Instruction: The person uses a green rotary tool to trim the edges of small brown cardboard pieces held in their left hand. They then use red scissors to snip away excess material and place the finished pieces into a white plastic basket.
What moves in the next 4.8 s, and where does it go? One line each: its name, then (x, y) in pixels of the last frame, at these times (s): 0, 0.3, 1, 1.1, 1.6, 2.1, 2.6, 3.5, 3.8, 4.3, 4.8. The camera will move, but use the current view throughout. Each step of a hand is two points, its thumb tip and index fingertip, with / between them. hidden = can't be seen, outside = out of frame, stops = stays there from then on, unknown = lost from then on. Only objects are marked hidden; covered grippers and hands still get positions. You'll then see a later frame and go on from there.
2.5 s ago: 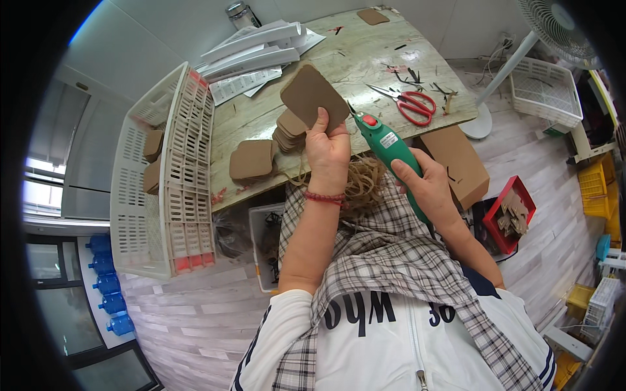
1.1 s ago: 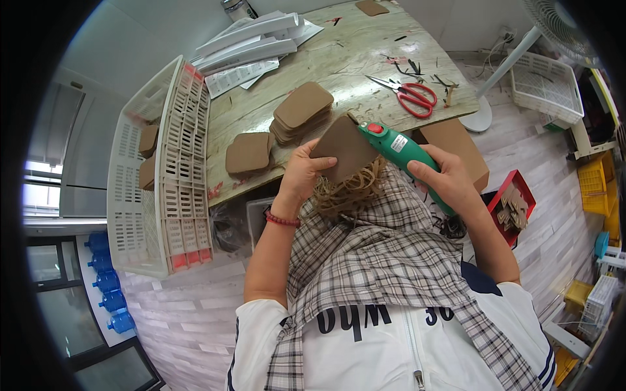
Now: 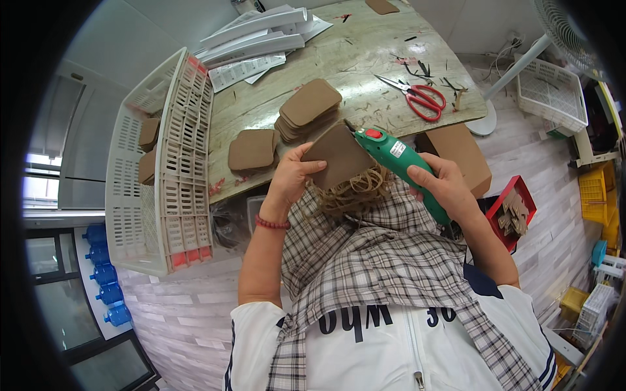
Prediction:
brown rounded pad with white label: (337, 154) (338, 156) (329, 172) (324, 174) (316, 174) (324, 182) (340, 193) (311, 165) (317, 166) (340, 165) (375, 168)
green electric rotary cutter: (403, 164) (405, 163) (410, 176) (410, 177) (408, 181) (405, 186) (397, 180) (377, 229) (374, 224) (380, 215) (380, 215)
left hand: (325, 163)/(328, 143) (327, 164)/(331, 144) (316, 175)/(323, 161) (313, 174)/(318, 161) (309, 163)/(307, 152) (321, 169)/(320, 159) (337, 183)/(342, 167) (298, 174)/(284, 168) (304, 173)/(291, 170) (327, 173)/(316, 159) (364, 165)/(370, 157)
right hand: (409, 169)/(404, 168) (411, 170)/(404, 169) (413, 180)/(410, 180) (416, 182)/(413, 181) (415, 188)/(410, 186) (408, 191)/(404, 187) (397, 184)/(393, 183) (381, 240)/(378, 213) (379, 234)/(378, 212) (406, 152)/(404, 145) (374, 134)/(370, 141)

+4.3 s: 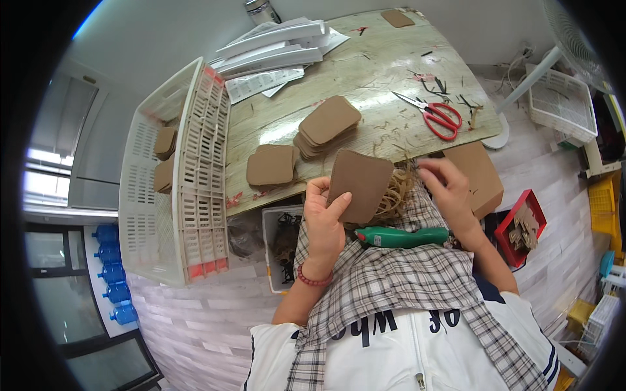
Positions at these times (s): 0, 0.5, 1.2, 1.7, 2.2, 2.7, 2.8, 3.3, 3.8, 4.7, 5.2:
brown rounded pad with white label: (360, 187) (393, 190) (370, 188) (361, 190) (368, 200) (367, 201) (367, 201) (363, 203) (360, 203) (365, 207) (373, 209)
red-handled scissors: (431, 113) (431, 113) (428, 110) (410, 199) (401, 215) (404, 211) (404, 212) (407, 218) (409, 215) (420, 112) (424, 118)
left hand: (347, 194)/(337, 179) (383, 187)/(389, 179) (358, 166)/(363, 163) (350, 167)/(355, 159) (354, 175)/(362, 166) (361, 178)/(369, 167) (361, 179)/(369, 168) (348, 178)/(359, 171) (345, 179)/(354, 172) (339, 175)/(345, 178) (357, 179)/(358, 179)
right hand: (424, 174)/(422, 166) (394, 156)/(390, 164) (437, 121)/(438, 107) (419, 208)/(400, 213) (425, 204)/(390, 243) (433, 194)/(391, 239) (436, 196)/(389, 234) (423, 207)/(401, 241) (422, 208)/(400, 237) (422, 120)/(429, 106) (372, 186)/(370, 168)

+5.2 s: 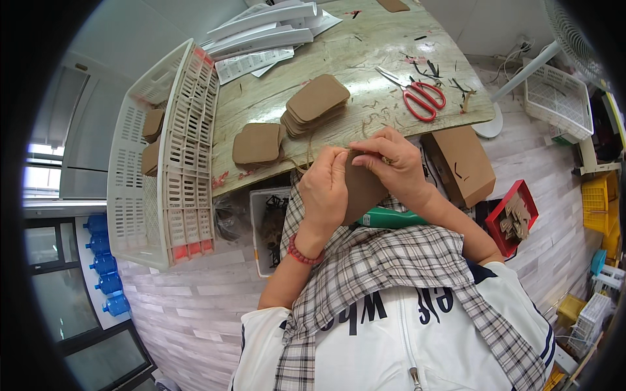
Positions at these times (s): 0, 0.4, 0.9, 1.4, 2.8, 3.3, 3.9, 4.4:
brown rounded pad with white label: (359, 186) (357, 194) (352, 188) (353, 199) (344, 200) (345, 204) (344, 200) (345, 198)
red-handled scissors: (414, 94) (414, 94) (414, 94) (414, 94) (398, 151) (399, 155) (403, 144) (402, 150)
left hand: (343, 154)/(344, 155) (349, 173)/(349, 161) (344, 166)/(345, 158) (349, 173)/(352, 166) (334, 170)/(341, 165) (334, 173)/(343, 168) (334, 171)/(344, 168) (332, 167)/(340, 163)
right hand: (359, 162)/(356, 143) (365, 161)/(364, 157) (359, 158)/(361, 145) (362, 164)/(360, 159) (406, 173)/(407, 139) (410, 168)/(410, 146) (411, 160)/(414, 139) (405, 164)/(411, 146)

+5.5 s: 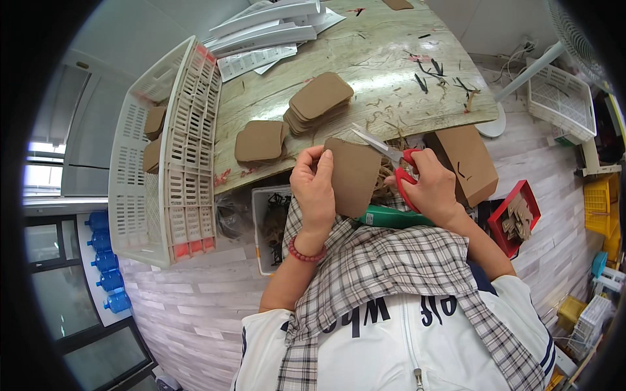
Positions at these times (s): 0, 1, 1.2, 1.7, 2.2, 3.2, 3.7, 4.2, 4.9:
brown rounded pad with white label: (350, 176) (351, 178) (353, 179) (364, 191) (369, 200) (359, 195) (349, 194) (344, 198) (345, 200)
red-handled scissors: (398, 160) (397, 165) (409, 158) (421, 122) (399, 135) (414, 137) (407, 174) (411, 178) (413, 172)
left hand: (326, 151)/(329, 148) (327, 152)/(331, 150) (330, 154)/(333, 150) (351, 161)/(355, 160) (363, 166)/(367, 164) (352, 162)/(354, 163) (341, 158)/(345, 158) (338, 161)/(343, 163) (345, 163)/(349, 167)
right hand: (394, 178)/(411, 161) (395, 180)/(412, 164) (398, 173)/(412, 160) (400, 137)/(401, 123) (386, 158)/(383, 146) (397, 155)/(399, 141) (399, 192)/(407, 168) (412, 205)/(418, 170) (421, 185)/(425, 165)

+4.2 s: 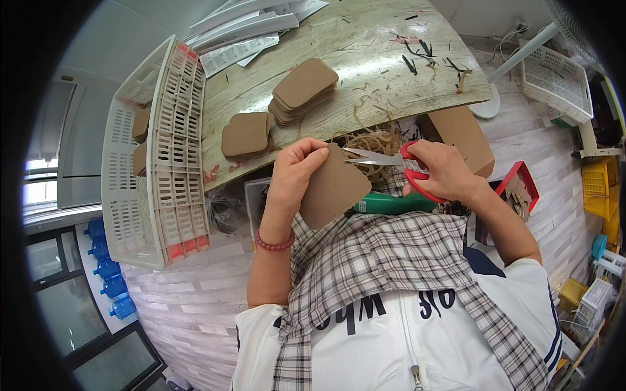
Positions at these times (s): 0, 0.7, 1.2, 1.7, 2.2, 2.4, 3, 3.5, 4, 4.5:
brown rounded pad with white label: (333, 187) (334, 189) (335, 190) (347, 183) (346, 192) (346, 193) (347, 194) (347, 194) (347, 194) (342, 196)
red-handled scissors: (402, 163) (404, 157) (418, 147) (390, 185) (385, 190) stops
left hand: (324, 149)/(330, 151) (332, 151)/(336, 155) (332, 152)/(337, 155) (338, 151)/(342, 153) (344, 154)/(347, 159) (346, 154)/(349, 160) stops
right hand: (405, 191)/(410, 155) (414, 170)/(416, 149) (412, 161)/(420, 151) (390, 194)/(389, 201) (382, 198)/(382, 210) (380, 199)/(381, 209) (379, 201)/(382, 209) (379, 202)/(386, 210) (379, 202)/(385, 209) (380, 206)/(392, 207)

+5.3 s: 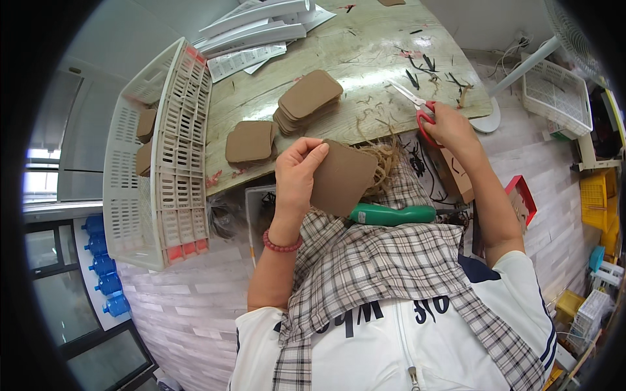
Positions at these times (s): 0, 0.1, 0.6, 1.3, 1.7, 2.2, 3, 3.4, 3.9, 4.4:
brown rounded pad with white label: (341, 177) (343, 170) (348, 142) (355, 141) (352, 139) (361, 136) (378, 115) (378, 88) (367, 105) (367, 109)
red-handled scissors: (423, 109) (421, 100) (413, 76) stops
left hand: (324, 145)/(329, 145) (320, 139)/(326, 137) (318, 126)/(323, 117) (322, 129)/(329, 114) (320, 132)/(326, 126) (329, 139)/(333, 132) (312, 151)/(311, 146) (313, 151)/(317, 148) (317, 126)/(331, 129) (324, 130)/(330, 130)
right hand: (425, 121)/(435, 112) (428, 113)/(435, 102) (394, 110)/(392, 107) (364, 146)/(358, 142) (362, 147)/(355, 140) (365, 143)/(364, 123) (386, 122)/(379, 120) (403, 87)/(386, 78) (393, 99)/(374, 91) unknown

